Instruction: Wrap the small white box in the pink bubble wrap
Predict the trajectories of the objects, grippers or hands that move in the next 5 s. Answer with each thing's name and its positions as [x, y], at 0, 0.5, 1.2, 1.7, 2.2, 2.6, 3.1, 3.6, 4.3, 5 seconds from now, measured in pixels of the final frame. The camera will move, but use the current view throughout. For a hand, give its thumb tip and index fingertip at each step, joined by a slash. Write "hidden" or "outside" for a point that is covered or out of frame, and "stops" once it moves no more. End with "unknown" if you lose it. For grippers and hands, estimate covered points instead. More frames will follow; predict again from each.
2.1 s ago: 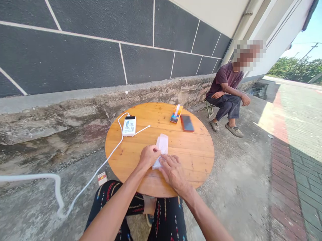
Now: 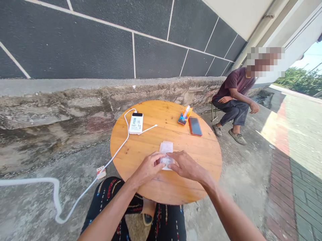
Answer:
pink bubble wrap: [166, 153] [166, 156] [166, 155] [165, 166] [166, 169] stops
small white box: [166, 162] [167, 164] [166, 158] [164, 167] [166, 170] stops
left hand: [164, 164]/[169, 156] [164, 163]/[166, 159] [161, 150]/[161, 157] [163, 171]/[165, 163] [163, 173]/[167, 169] [163, 174]/[166, 170] [164, 174]/[166, 171] [164, 174]/[166, 171] [163, 174]/[167, 170] [164, 174]/[167, 168]
right hand: [169, 164]/[165, 158] [169, 170]/[168, 163] [166, 156]/[165, 154] [165, 164]/[167, 169] [179, 160]/[179, 167] [174, 165]/[173, 167] [170, 163]/[169, 157] [168, 162]/[169, 152] [168, 161]/[166, 151] [170, 159]/[164, 152]

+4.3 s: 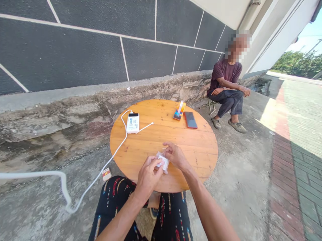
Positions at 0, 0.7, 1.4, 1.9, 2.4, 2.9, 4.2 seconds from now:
pink bubble wrap: [163, 162] [163, 162] [161, 160] [161, 162] [162, 161] [164, 162] [165, 155]
small white box: [163, 163] [163, 162] [161, 161] [160, 162] [162, 161] [164, 162] [165, 155]
left hand: [160, 166]/[164, 162] [161, 165]/[164, 160] [163, 166]/[164, 157] [163, 167]/[164, 157] [162, 165]/[162, 154] [160, 170]/[158, 156] [159, 160]/[160, 144]
right hand: [165, 154]/[163, 146] [166, 152]/[161, 146] [165, 159]/[160, 151] [166, 164]/[159, 156] [175, 171]/[163, 164] [176, 174]/[182, 158] [168, 160]/[171, 147]

